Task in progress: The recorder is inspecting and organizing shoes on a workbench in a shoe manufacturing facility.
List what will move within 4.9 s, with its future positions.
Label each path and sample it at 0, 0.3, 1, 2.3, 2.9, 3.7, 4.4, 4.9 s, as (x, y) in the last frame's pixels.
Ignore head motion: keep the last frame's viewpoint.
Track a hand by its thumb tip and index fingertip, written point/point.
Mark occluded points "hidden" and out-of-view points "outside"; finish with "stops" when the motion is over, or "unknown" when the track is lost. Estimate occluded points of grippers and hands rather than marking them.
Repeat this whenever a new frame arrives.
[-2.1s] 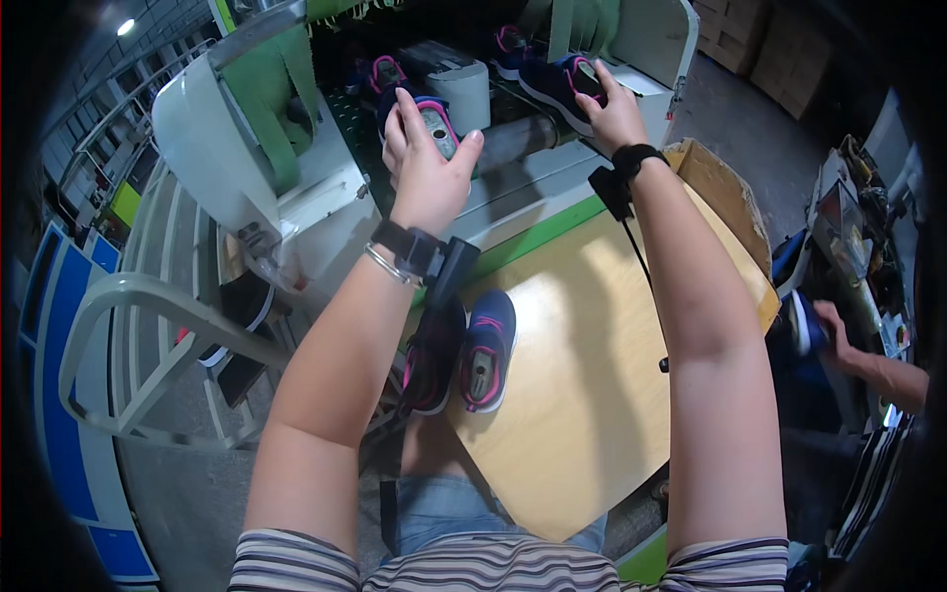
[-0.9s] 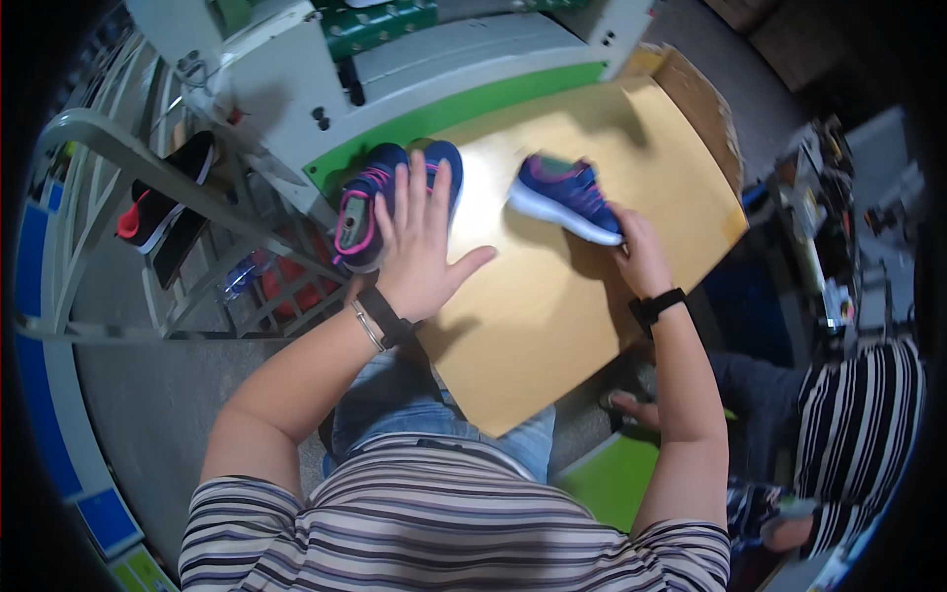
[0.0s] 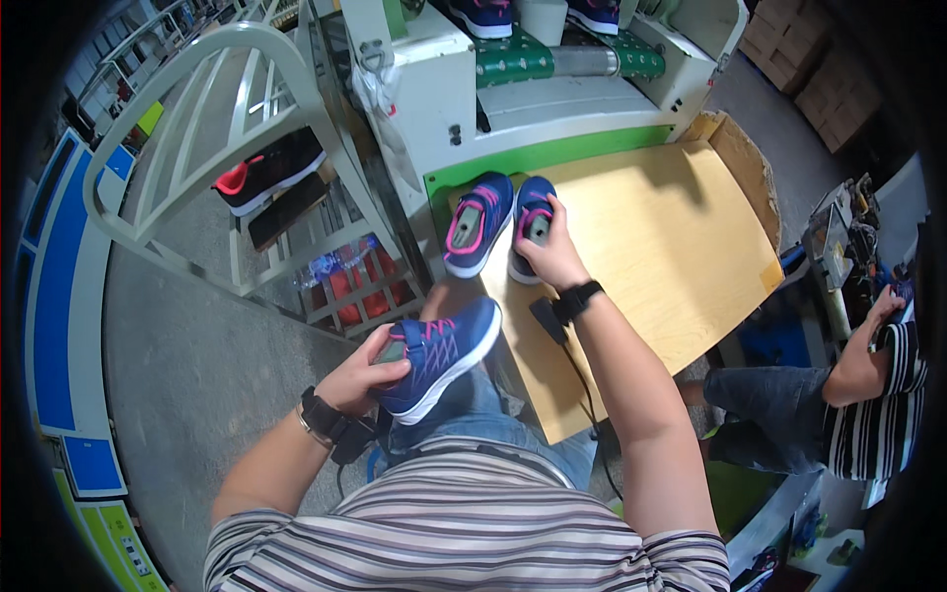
navy sneaker with pink trim: (478, 222) (478, 222) (478, 222) (634, 333) (634, 328) (569, 267) stops
navy sneaker with pink trim: (533, 226) (597, 301) (671, 66) (624, 39) stops
navy sneaker with pink trim: (435, 357) (516, 196) (515, 25) (488, 2) stops
navy sneaker with pink trim: hidden hidden hidden (587, 180) (621, 178) (518, 258) stops
left hand: (416, 378)/(419, 331) (495, 226)/(492, 167) (555, 22)/(473, 12) (606, 208)/(539, 170) (623, 186)/(583, 159) (424, 143)/(416, 92) (527, 228)/(535, 169) (570, 190)/(584, 102)
right hand: (519, 240)/(549, 194) (616, 331)/(636, 283) (691, 91)/(716, 79) (612, 364)/(651, 337) (604, 364)/(642, 336) (710, 273)/(723, 242) unknown

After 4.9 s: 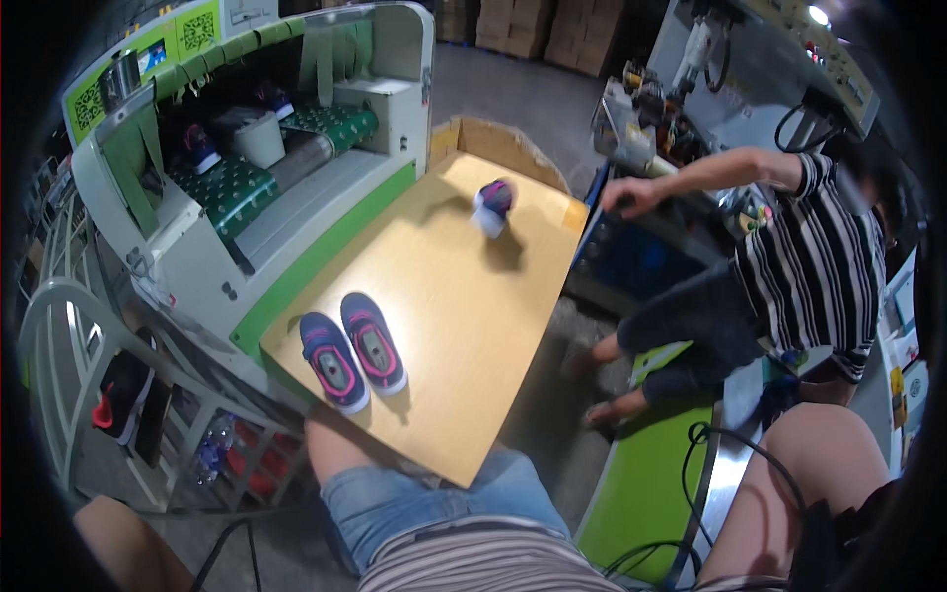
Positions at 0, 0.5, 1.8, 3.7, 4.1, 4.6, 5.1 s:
navy sneaker with pink trim: (334, 360) (334, 360) (325, 345) hidden hidden hidden (321, 333)
navy sneaker with pink trim: (493, 204) (493, 204) (472, 314) (483, 355) (469, 350) (477, 359) (490, 356)
navy sneaker with pink trim: hidden hidden hidden (462, 203) (462, 203) (471, 252) (309, 169)
left hand: (277, 306)/(261, 225) (244, 385)/(207, 286) (339, 356)/(304, 328) (421, 282)/(412, 243) (419, 237)/(416, 206) (436, 264)/(439, 226) (316, 170)/(288, 157)

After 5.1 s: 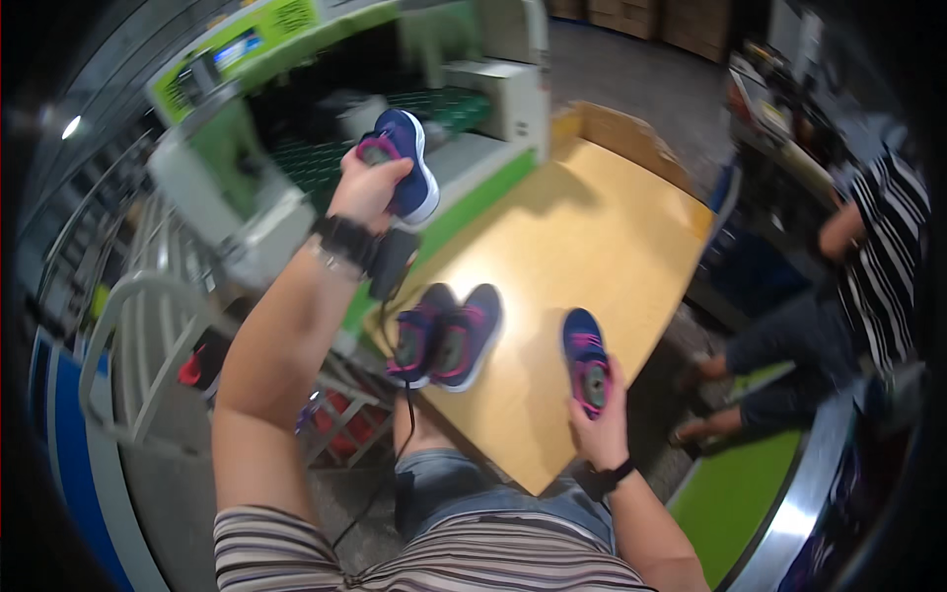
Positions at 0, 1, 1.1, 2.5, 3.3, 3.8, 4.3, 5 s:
navy sneaker with pink trim: (420, 334) (420, 334) (420, 334) (420, 334) (420, 334) (415, 312) (423, 304) (423, 304)
navy sneaker with pink trim: (587, 363) (372, 96) (372, 96) (372, 96) (372, 96) (372, 96) (372, 96) hidden
navy sneaker with pink trim: (400, 163) (279, 159) (279, 159) (279, 159) (279, 159) (279, 159) (279, 159) hidden
navy sneaker with pink trim: hidden (524, 136) (524, 136) (578, 282) (496, 349) (498, 345) stops
navy sneaker with pink trim: hidden hidden hidden hidden hidden (560, 162) (560, 162) (615, 291)
left hand: (411, 161)/(381, 146) (463, 366)/(449, 322) (460, 367)/(445, 323) (418, 343)/(418, 306) (403, 335)/(373, 306) (420, 323)/(398, 301) (471, 345)/(458, 301) (472, 334)/(474, 302)
right hand: (573, 401)/(612, 358) (425, 153)/(422, 110) (420, 169)/(417, 127) (541, 318)/(570, 270) (483, 402)/(522, 338) (474, 381)/(524, 339) (528, 302)/(554, 278) (638, 253)/(656, 234)

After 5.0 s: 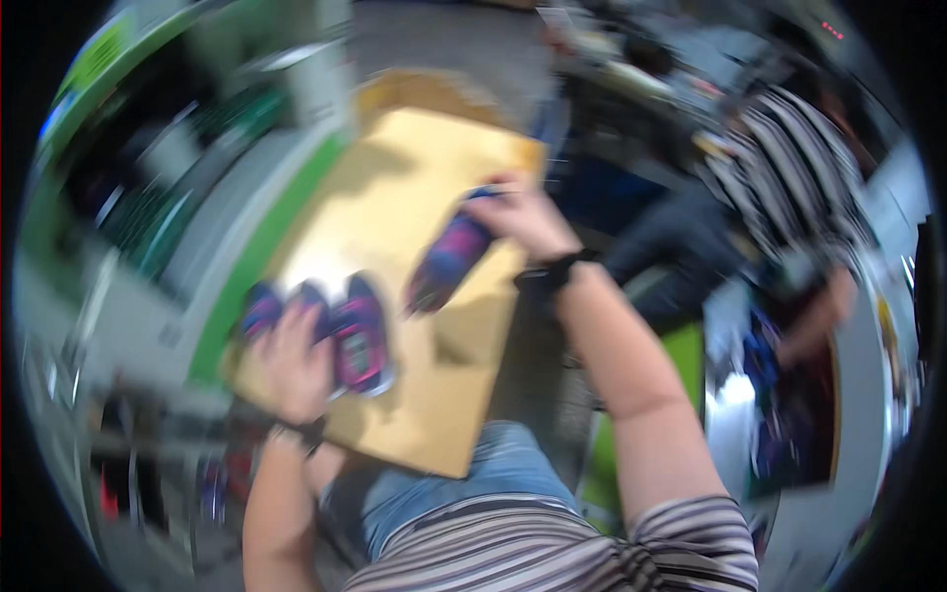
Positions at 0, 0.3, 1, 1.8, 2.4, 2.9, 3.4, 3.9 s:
navy sneaker with pink trim: (453, 252) (426, 325) (401, 317) (410, 321) (410, 321) (401, 324) (396, 330) (398, 331)
navy sneaker with pink trim: hidden hidden hidden (497, 147) (497, 147) (322, 210) (362, 203) (107, 208)
left hand: (322, 343)/(313, 309) (294, 342)/(281, 309) (302, 336)/(286, 301) (301, 337)/(284, 302) (319, 342)/(304, 309) (310, 223)/(278, 225) (367, 208)/(345, 185) (136, 191)/(94, 220)
right hand: (468, 206)/(484, 182) (387, 355)/(413, 293) (368, 345)/(394, 294) (368, 345)/(395, 294) (397, 353)/(425, 302) (391, 374)/(421, 315) (388, 387)/(416, 324) (393, 385)/(426, 313)

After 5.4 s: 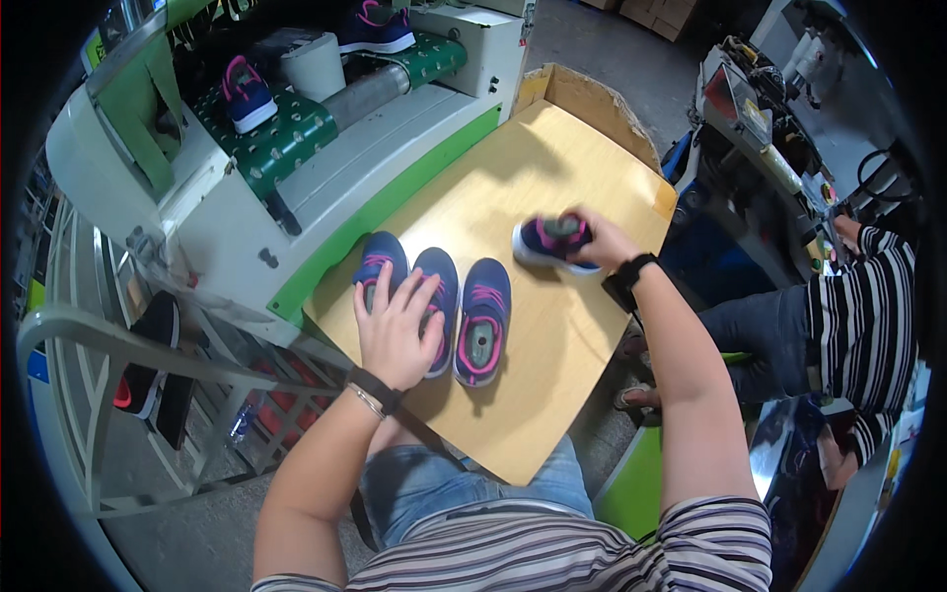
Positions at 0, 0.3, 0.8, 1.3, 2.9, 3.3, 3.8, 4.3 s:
navy sneaker with pink trim: (556, 244) (564, 304) (508, 306) (533, 315) stops
left hand: (437, 317)/(433, 278) (426, 306)/(420, 270) (379, 285)/(374, 258) (415, 287)/(403, 257) (410, 286)/(400, 257) (413, 285)/(401, 254) (434, 297)/(428, 267) (429, 318)/(422, 283)
right hand: (570, 262)/(563, 223) (623, 288)/(627, 261) (465, 349)/(519, 288) (469, 396)/(511, 336) unknown

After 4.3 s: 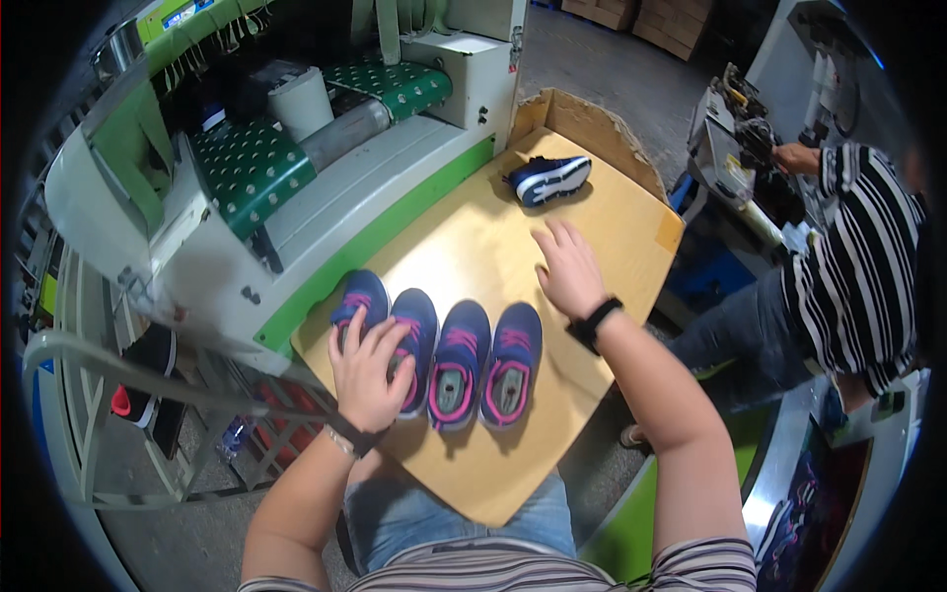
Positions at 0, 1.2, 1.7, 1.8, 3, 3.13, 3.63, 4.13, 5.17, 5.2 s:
navy sneaker with pink trim: (512, 364) (513, 367) (439, 90) (404, 28) (315, 81) stops
navy sneaker with pink trim: (549, 179) (273, 121) (238, 144) stops
navy sneaker with pink trim: hidden (563, 147) (563, 147) (563, 147) (531, 356) (536, 365) (520, 361) stops
left hand: (410, 362)/(405, 328) (302, 128)/(246, 114) (387, 319)/(350, 253) (432, 367)/(410, 304) (428, 347)/(422, 314) (438, 355)/(430, 317) (440, 373)/(443, 324) (440, 373)/(440, 323) (462, 403)/(457, 348) (464, 404)/(459, 348)
right hand: (545, 259)/(538, 229) (483, 396)/(542, 349) (467, 133)/(496, 84) (404, 76)/(426, 34) (524, 389)/(521, 374) (504, 395)/(517, 357) (466, 389)/(493, 339) (462, 390)/(489, 340) (488, 400)/(504, 359) (490, 400)/(507, 359)

